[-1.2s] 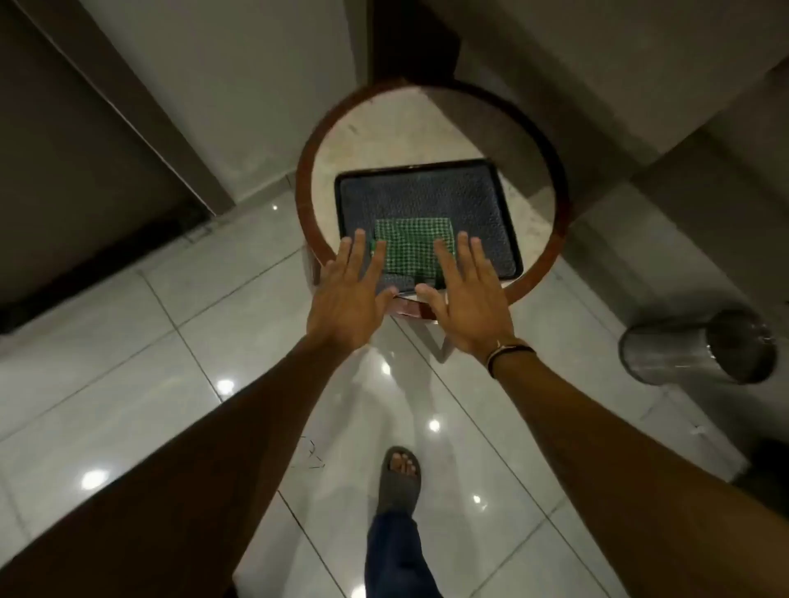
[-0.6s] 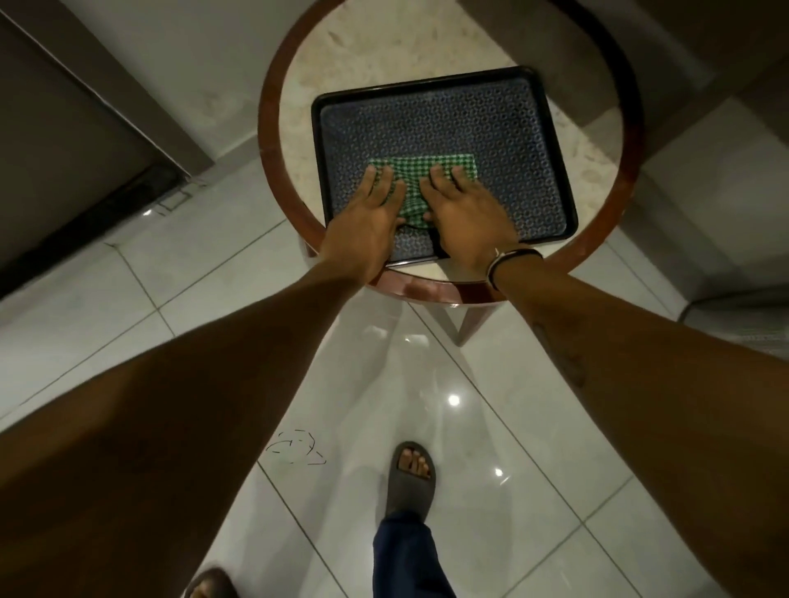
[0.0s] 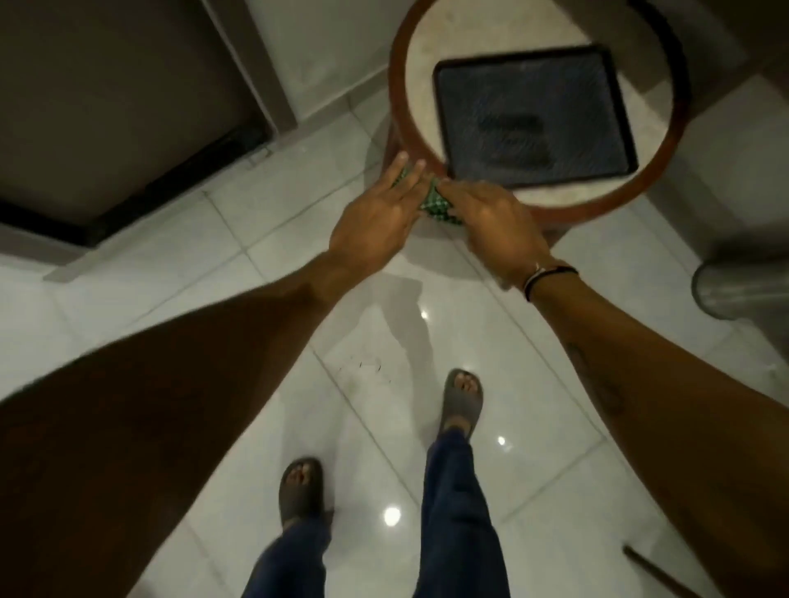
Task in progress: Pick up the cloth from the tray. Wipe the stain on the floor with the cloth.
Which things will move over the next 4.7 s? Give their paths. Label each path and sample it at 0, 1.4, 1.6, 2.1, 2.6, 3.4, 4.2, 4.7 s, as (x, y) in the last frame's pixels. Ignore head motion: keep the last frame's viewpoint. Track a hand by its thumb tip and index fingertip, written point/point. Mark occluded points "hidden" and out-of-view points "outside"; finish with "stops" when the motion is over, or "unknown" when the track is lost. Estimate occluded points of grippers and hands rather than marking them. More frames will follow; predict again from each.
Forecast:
green checkered cloth: (436, 202) (344, 422) (349, 420) (351, 417) (305, 405) (277, 406) (338, 374) (403, 380)
left hand: (409, 212)/(421, 175) (307, 448)/(300, 422) (311, 443)/(301, 416) (312, 444)/(300, 417) (277, 440)/(241, 425) (275, 441)/(230, 431) (296, 441)/(271, 410) (341, 424)/(314, 376)
right hand: (479, 217)/(446, 182) (339, 434)/(346, 409) (340, 425)/(337, 401) (339, 418)/(348, 396) (292, 411)/(297, 387) (270, 417)/(263, 395) (326, 374)/(340, 356) (389, 373)/(411, 365)

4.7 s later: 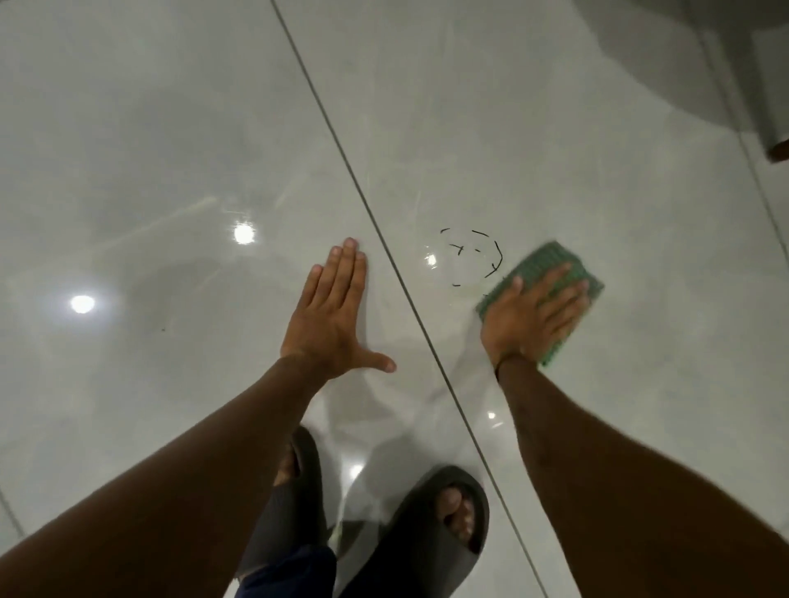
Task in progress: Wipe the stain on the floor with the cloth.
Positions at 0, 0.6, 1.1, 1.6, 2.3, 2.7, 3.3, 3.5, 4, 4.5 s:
green checkered cloth: (541, 300) (521, 242) (589, 279) (577, 336) (541, 206) (526, 335) (511, 369) (555, 294) (529, 302) (452, 303)
left hand: (402, 367)/(357, 253) (407, 369)/(360, 252) (406, 366)/(358, 258) (402, 369)/(356, 258) (388, 348)/(345, 236) (395, 377)/(353, 266) (400, 372)/(358, 258) (402, 376)/(360, 256) (400, 377)/(358, 254) (381, 357)/(358, 251)
right hand: (516, 279)/(560, 273) (496, 227)/(536, 210) (566, 258)/(604, 256) (555, 325)/(595, 307) (515, 195)/(552, 181) (497, 337)/(516, 298) (477, 377)/(497, 333) (528, 287)/(562, 261) (496, 316)/(504, 272) (423, 322)/(429, 273)

